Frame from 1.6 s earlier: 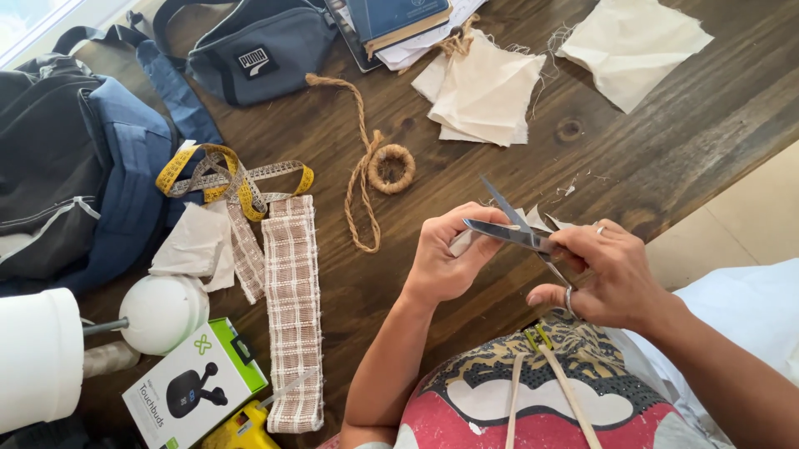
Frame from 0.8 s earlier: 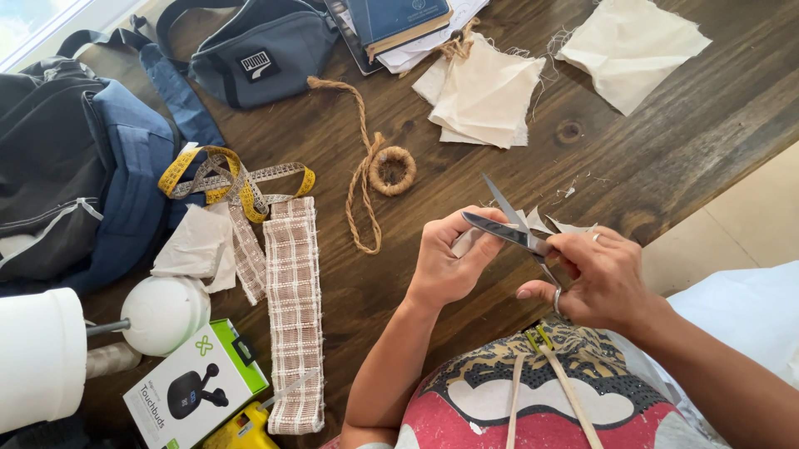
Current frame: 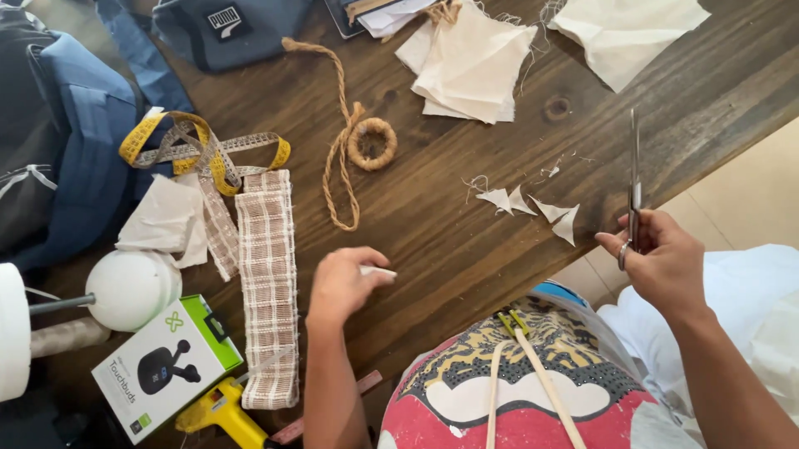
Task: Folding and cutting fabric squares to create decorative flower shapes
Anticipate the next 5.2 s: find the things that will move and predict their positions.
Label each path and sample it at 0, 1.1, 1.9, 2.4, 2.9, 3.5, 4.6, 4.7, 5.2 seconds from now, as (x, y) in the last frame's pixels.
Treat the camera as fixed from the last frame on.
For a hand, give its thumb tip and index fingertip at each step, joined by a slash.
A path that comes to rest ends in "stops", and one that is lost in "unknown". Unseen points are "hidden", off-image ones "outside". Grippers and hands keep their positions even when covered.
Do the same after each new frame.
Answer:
metal scissors: (634, 193) outside (781, 47) (767, 48) stops
rounded folded cream fabric piece: (377, 271) (342, 255) stops
frayed cream fabric square: (627, 31) (627, 31) (634, 1) (612, 5) (618, 86) (512, 210) (507, 208) stops
left hand: (391, 278)/(387, 267) (677, 50)/(667, 20) (596, 66)/(622, 60) (592, 25)/(590, 25) (626, 124)/(632, 122) (480, 224)/(466, 217) (502, 204)/(496, 196) (544, 209)/(540, 194) (556, 266)/(533, 205)
right hand: (601, 238)/(620, 228) outside (796, 84)/(792, 77) (649, 118)/(647, 68) (635, 127)/(648, 44) (545, 194)/(553, 200) (537, 185)/(550, 190) (538, 184)/(550, 190) (509, 203)/(522, 178)

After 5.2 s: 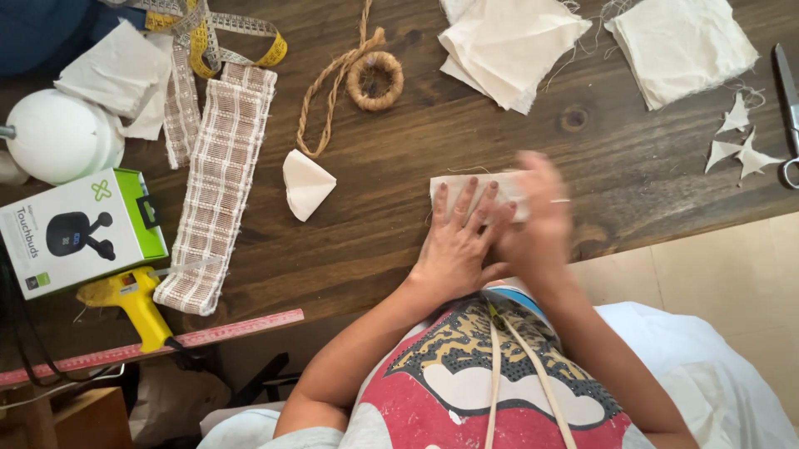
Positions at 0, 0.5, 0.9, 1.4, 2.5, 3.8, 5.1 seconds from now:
frayed cream fabric square: (484, 197) (487, 196) (491, 196) (523, 205) (519, 211) (526, 209) (538, 215)
left hand: (513, 272)/(515, 206) (454, 227)/(471, 213) (451, 222)/(456, 216) (521, 233)/(534, 204) (522, 180)/(500, 185) (522, 228)/(540, 204) (532, 208)/(522, 204)
right hand: (494, 195)/(516, 175) (454, 269)/(492, 189) (439, 284)/(476, 213) (491, 247)/(499, 252) (537, 203)/(544, 208) (539, 201)/(553, 204) (541, 244)/(544, 250)

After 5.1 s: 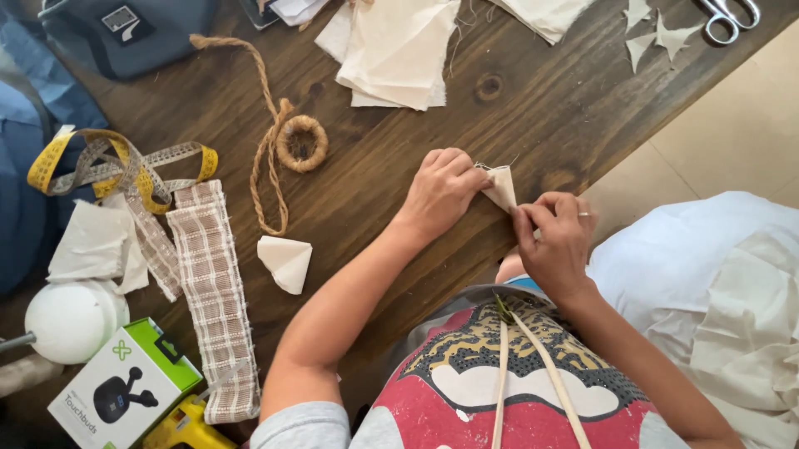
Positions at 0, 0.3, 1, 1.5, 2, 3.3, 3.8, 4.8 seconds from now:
rounded folded cream fabric piece: (285, 262) (285, 262) (285, 262) (279, 259) (283, 251) (361, 204) (383, 223) (404, 226)
frayed cream fabric square: (498, 186) (497, 187) (495, 181) (477, 171) (461, 140) (467, 136) stops
left hand: (492, 181)/(482, 181) (486, 179)/(479, 179) (478, 171)/(472, 174) (300, 258)/(256, 271) (291, 268)/(259, 271) (373, 236)/(359, 223) (355, 230)/(367, 232) (389, 253)/(378, 235)
right hand: (517, 209)/(523, 213) (513, 203)/(526, 214) (520, 202)/(498, 184) (506, 192)/(487, 175) (484, 150)/(468, 137) (382, 255)/(368, 224) (400, 218)/(387, 212) (417, 222)/(412, 214)

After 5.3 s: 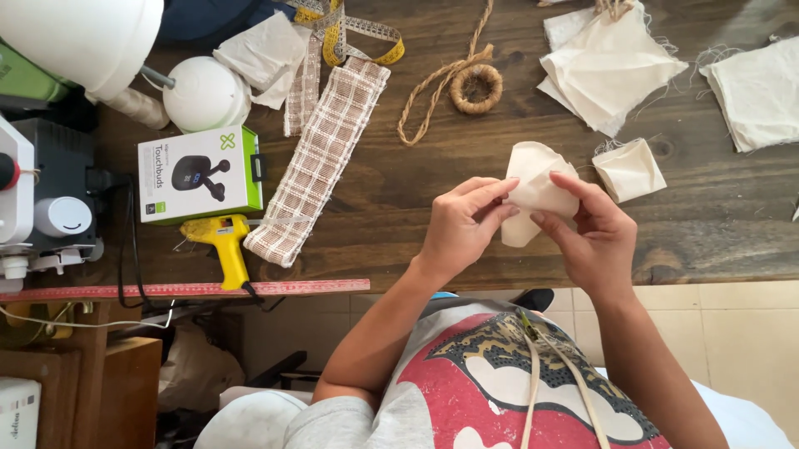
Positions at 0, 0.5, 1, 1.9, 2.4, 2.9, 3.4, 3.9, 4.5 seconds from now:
rounded folded cream fabric piece: (537, 190) (542, 196) (541, 222) (537, 219) (550, 201) (553, 211) (548, 196) (537, 183) (529, 185)
left hand: (516, 206)/(517, 180) (521, 204)/(517, 162) (517, 202)/(524, 197) (520, 199)/(522, 193) (521, 191)/(526, 186) (520, 197)/(531, 195) (523, 203)/(523, 193) (524, 192)/(531, 187) (523, 195)/(531, 183)
right hand: (530, 216)/(557, 173) (552, 200)/(579, 166) (546, 207)/(556, 205) (579, 224)/(560, 205) (542, 207)/(571, 189) (564, 201)/(559, 183) (561, 202)/(566, 173) (559, 185)/(564, 152) (548, 188)/(558, 176)

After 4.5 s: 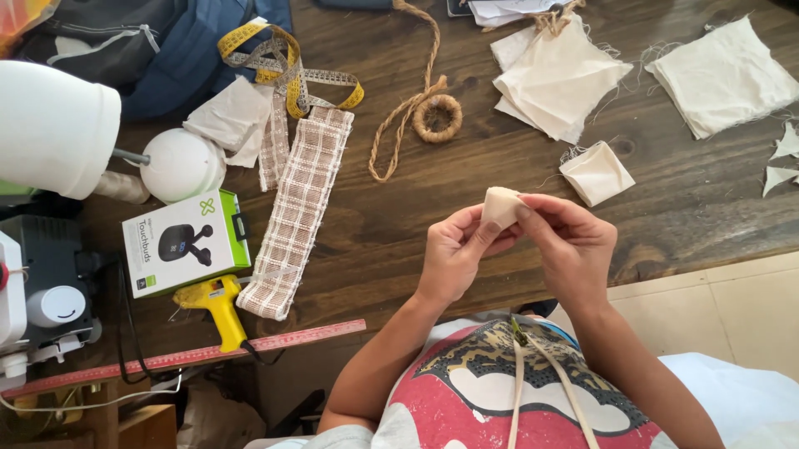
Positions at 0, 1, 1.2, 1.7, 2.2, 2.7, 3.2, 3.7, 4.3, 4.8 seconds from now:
metal scissors: hidden outside outside outside outside outside (706, 220) (715, 234) (715, 254) (752, 260)
rounded folded cream fabric piece: (502, 208) (558, 204) (596, 181) (671, 163) (690, 184) (661, 186) (662, 197) (671, 209) (680, 218) (697, 230)
left hand: (498, 218)/(504, 204) (545, 209)/(558, 199) (586, 205)/(591, 183) (663, 183)/(665, 164) (668, 204)/(678, 178) (642, 202)/(650, 185) (647, 210)/(658, 192) (658, 224)/(666, 204) (662, 235)/(677, 216) (677, 245)/(691, 225)
right hand: (520, 209)/(527, 197) (567, 205)/(591, 184) outside outside (699, 203)/(734, 202) (689, 252)/(671, 233) (601, 268)/(597, 252) (613, 277)/(597, 267) (600, 294)/(603, 292) (630, 302)/(619, 294)

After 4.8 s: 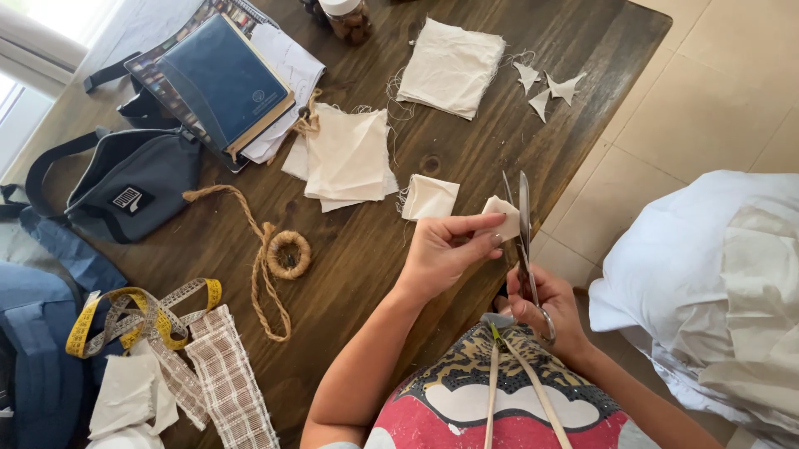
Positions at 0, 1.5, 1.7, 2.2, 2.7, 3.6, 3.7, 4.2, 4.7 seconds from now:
metal scissors: (524, 249) (554, 240) (557, 236) (560, 222) (597, 135) (525, 232) (520, 231) (535, 234) (544, 241)
rounded folded cream fabric piece: (502, 218) (525, 223) (528, 218) (511, 209) (515, 223) (500, 196) (506, 200) (517, 206) (512, 210)
left hand: (499, 240)/(497, 216) (520, 244)/(526, 219) (521, 239)/(528, 213) (499, 229)/(509, 204) (500, 239)/(507, 227) (497, 205)/(484, 180) (500, 209)/(488, 181) (512, 216)/(502, 188) (517, 219)/(504, 182)
right hand: (508, 306)/(505, 294) (548, 311)/(528, 281) (543, 305)/(535, 289) (549, 294)/(551, 289) (521, 222)/(551, 198) (530, 306)/(499, 267) (529, 305)/(495, 268) (532, 294)/(507, 268) (531, 313)/(532, 294)

